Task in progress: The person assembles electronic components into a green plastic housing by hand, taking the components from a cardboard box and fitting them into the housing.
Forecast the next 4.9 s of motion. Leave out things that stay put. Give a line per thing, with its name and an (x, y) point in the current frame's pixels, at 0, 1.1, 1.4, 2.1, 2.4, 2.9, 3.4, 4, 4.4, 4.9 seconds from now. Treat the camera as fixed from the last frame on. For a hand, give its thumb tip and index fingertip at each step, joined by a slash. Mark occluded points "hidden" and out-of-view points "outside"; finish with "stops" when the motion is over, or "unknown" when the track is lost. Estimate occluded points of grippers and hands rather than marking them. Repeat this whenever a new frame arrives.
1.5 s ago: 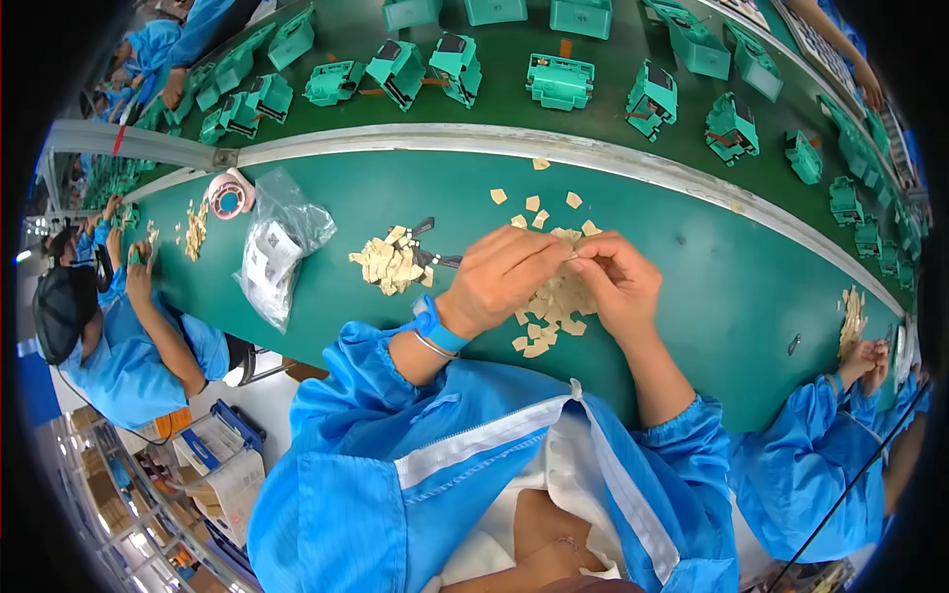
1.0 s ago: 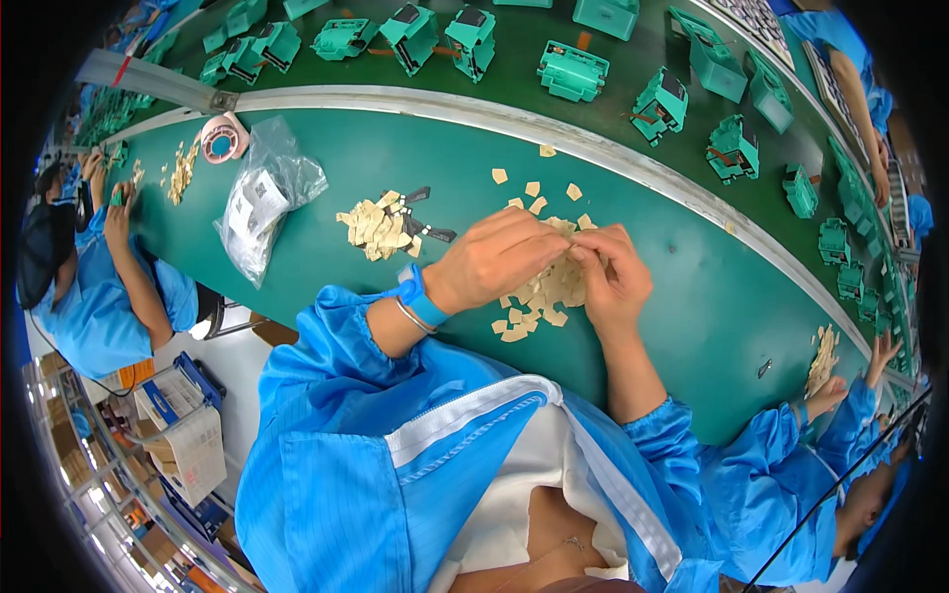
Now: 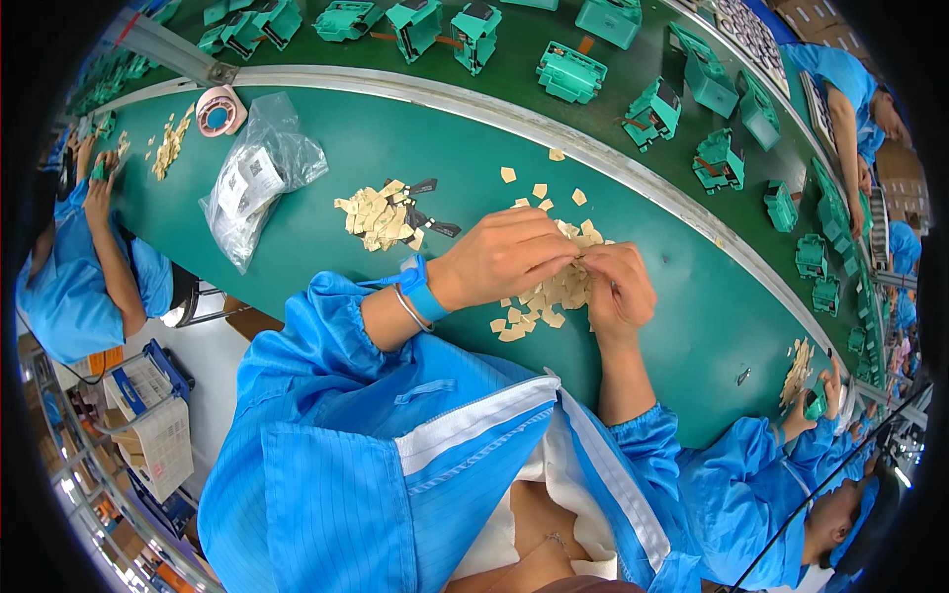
green plastic housing: (718, 160) (718, 160) (718, 160) (718, 160) (718, 160) (597, 244) (574, 183) (583, 194) stops
black adhesive flex strip: (580, 256) (583, 253) (574, 263) (641, 255) (765, 145) (641, 173) (620, 249) stops
left hand: (566, 258)/(572, 248) (563, 256)/(568, 246) (567, 255)/(573, 254) (555, 253)/(551, 253) (567, 281)/(569, 264) (575, 251)/(586, 218) (565, 242)/(565, 191) (571, 258)/(564, 198) stops
right hand: (586, 257)/(590, 254) (585, 269)/(585, 256) (584, 272)/(583, 259) (638, 260)/(649, 251) (700, 147)/(767, 156) (631, 225)/(652, 183) (612, 253)/(633, 241) (604, 250)/(623, 235) stops

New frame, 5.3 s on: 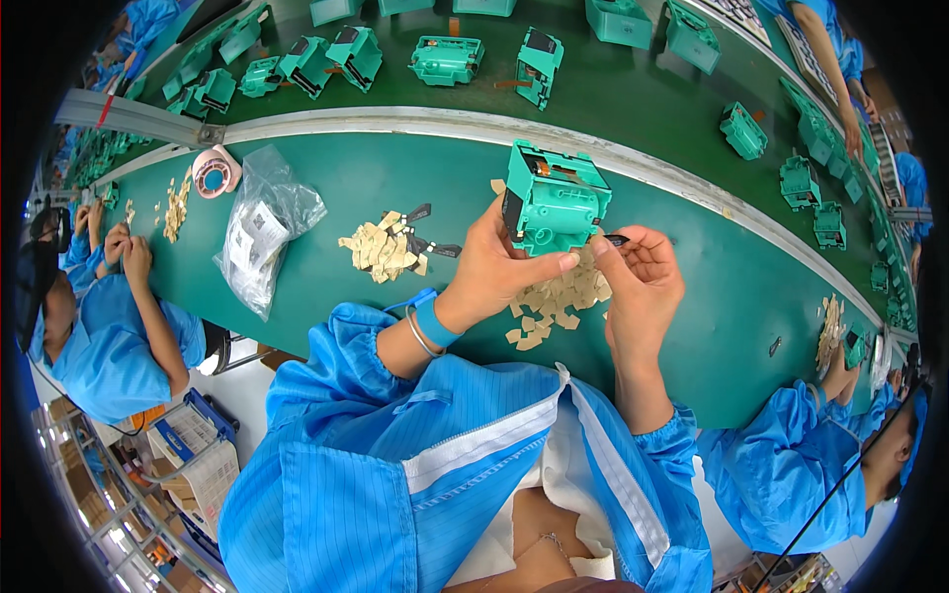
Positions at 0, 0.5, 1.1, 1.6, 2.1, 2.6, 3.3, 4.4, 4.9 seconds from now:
green plastic housing: (556, 200) (553, 196) (573, 211) (584, 215) (584, 216) (575, 215) (560, 203) (596, 63) (596, 63)
black adhesive flex strip: (614, 239) (606, 234) (579, 244) (569, 246) (568, 247) (560, 246) hidden hidden hidden
left hand: (573, 261)/(556, 198) (563, 252)/(548, 197) (538, 245)/(555, 212) (533, 244)/(556, 213) (533, 246)/(554, 211) (523, 249)/(556, 212) (557, 248)/(535, 169) (577, 324)/(588, 320) (521, 219)/(522, 206)
right hand: (601, 243)/(620, 229) (595, 241)/(615, 223) (596, 243)/(596, 233) (587, 242)/(595, 237) (584, 243)/(594, 239) (605, 236)/(620, 216) (580, 230)/(578, 207) (538, 235)/(531, 216) (561, 243)/(565, 234)

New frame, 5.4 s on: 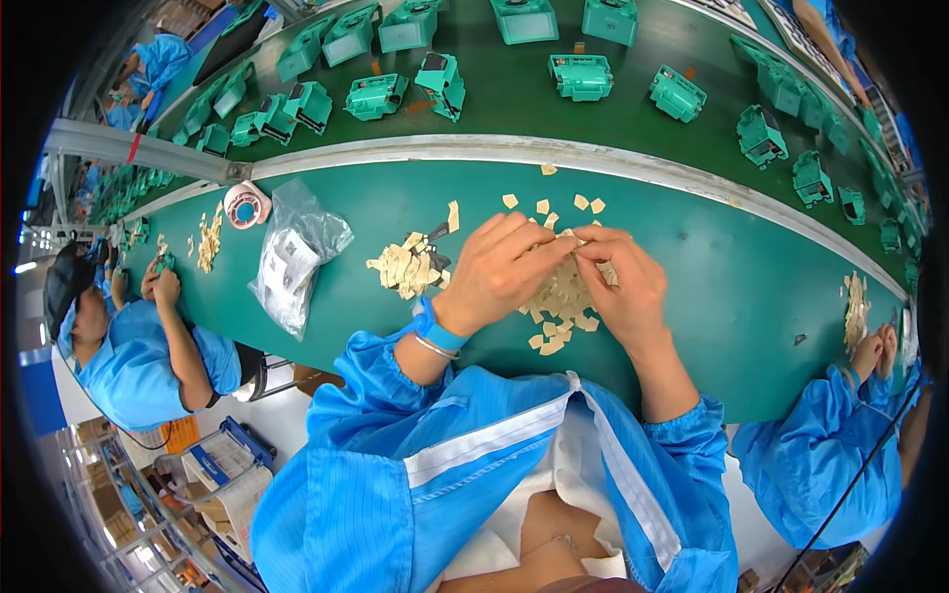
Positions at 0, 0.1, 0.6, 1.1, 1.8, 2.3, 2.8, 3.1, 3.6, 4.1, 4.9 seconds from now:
black adhesive flex strip: (575, 242) (569, 252) (575, 255) (584, 253) (583, 245) (591, 255) (593, 261) (600, 257) (604, 262) (607, 268) (612, 271)
left hand: (552, 262)/(569, 239) (545, 256)/(563, 242) (554, 261)/(568, 242) (564, 265)/(575, 243) (564, 256)/(566, 249) (574, 261)/(583, 247) (586, 266)/(587, 264) (586, 266)/(595, 262) (599, 274)/(604, 263) (599, 274)/(601, 264) (595, 268)/(596, 277)
right hand: (581, 252)/(589, 250) (579, 261)/(585, 253) (583, 258)/(591, 245) (591, 260)/(595, 240) (598, 267)/(606, 267) (605, 265)/(604, 255) (607, 275)/(603, 261) (618, 272)/(616, 261) (613, 276)/(615, 268) (623, 278)/(619, 263) (635, 279)/(633, 272)

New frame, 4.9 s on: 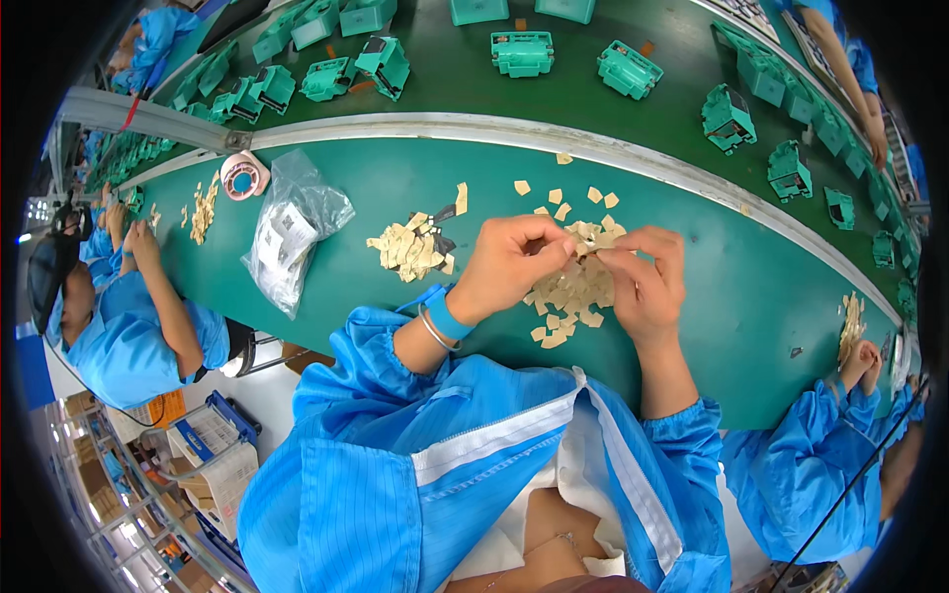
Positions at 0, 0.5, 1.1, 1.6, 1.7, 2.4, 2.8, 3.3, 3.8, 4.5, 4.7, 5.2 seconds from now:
green plastic housing: (727, 117) (722, 108) (612, 250) (547, 207) (546, 203) (539, 184) (557, 188) (577, 198) (582, 199) (584, 201) (587, 203) (590, 208)
black adhesive flex strip: (584, 249) (639, 237) (713, 222) (679, 166) (678, 165) (637, 236) (615, 249) (613, 250) (614, 250) (580, 242) (571, 238) (568, 236)
left hand: (568, 245)/(568, 255) (567, 255)/(565, 245) (572, 286)/(572, 200) (543, 209)/(548, 190) (540, 203)/(546, 187) (538, 215)/(555, 176) (573, 262)/(553, 185) (579, 271)/(558, 196) (580, 270)/(559, 199) (541, 234)/(564, 203) (534, 230)/(560, 204) (530, 226)/(557, 203)
right hand: (608, 258)/(604, 250) (718, 114)/(769, 109) (658, 276)/(708, 190) (624, 272)/(676, 166) (633, 261)/(681, 168) (634, 240)/(649, 235) (604, 251)/(619, 245) (598, 252)/(613, 246) (599, 251)/(611, 243) (598, 239)/(592, 235) (587, 238)/(589, 235) (581, 239)/(590, 236)

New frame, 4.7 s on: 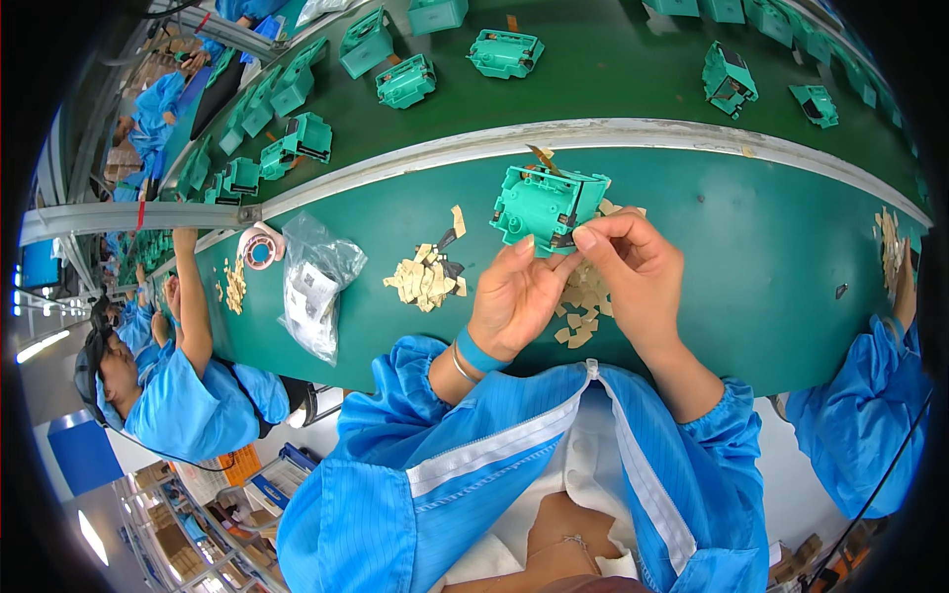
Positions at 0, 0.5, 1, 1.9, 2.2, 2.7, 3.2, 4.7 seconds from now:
green plastic housing: (549, 208) (552, 211) (554, 212) (525, 201) (534, 202) (535, 205) (536, 206) (549, 217)
black adhesive flex strip: (565, 239) (561, 238) (559, 236) (579, 230) (589, 236) (568, 241) (565, 250) (556, 253)
left hand: (525, 241)/(548, 206) (521, 237)/(545, 206) (522, 237)/(549, 207) (539, 249)/(536, 202) (556, 252)/(510, 171) (539, 241)/(518, 179) (539, 251)/(525, 187) (532, 256)/(539, 201)
right hand: (581, 235)/(583, 231) (575, 238)/(584, 232) (574, 236)/(584, 231) (571, 240)/(581, 219) (566, 255)/(584, 224) (600, 238)/(601, 198) (579, 251)/(591, 236) (574, 251)/(586, 243)

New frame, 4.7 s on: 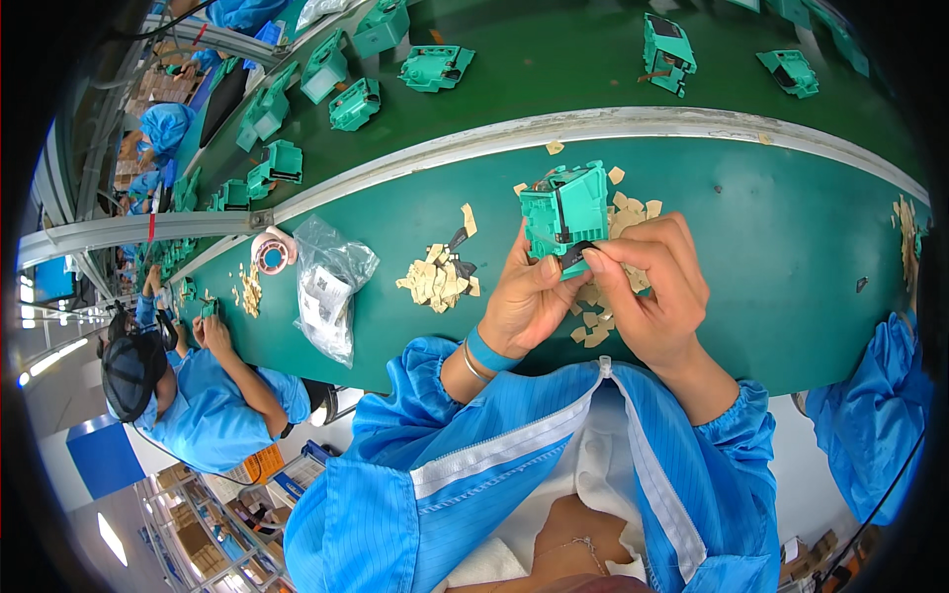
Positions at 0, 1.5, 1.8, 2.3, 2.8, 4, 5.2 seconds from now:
green plastic housing: (565, 216) (547, 214) (548, 222) (535, 211) (465, 91) (410, 107) (410, 107)
black adhesive flex strip: (574, 255) (561, 248) (565, 253) (582, 234) hidden hidden hidden
left hand: (548, 259)/(554, 197) (537, 260)/(544, 195) (533, 263)/(548, 199) (549, 247)/(550, 185) (604, 299)/(588, 256) (582, 272)/(605, 256) (583, 260)/(586, 250)
right hand: (593, 253)/(605, 246) (616, 218)/(636, 193) (592, 255)/(587, 237) (597, 203)/(587, 219) (506, 93)/(507, 80) (613, 279)/(598, 191) (600, 254)/(600, 245)

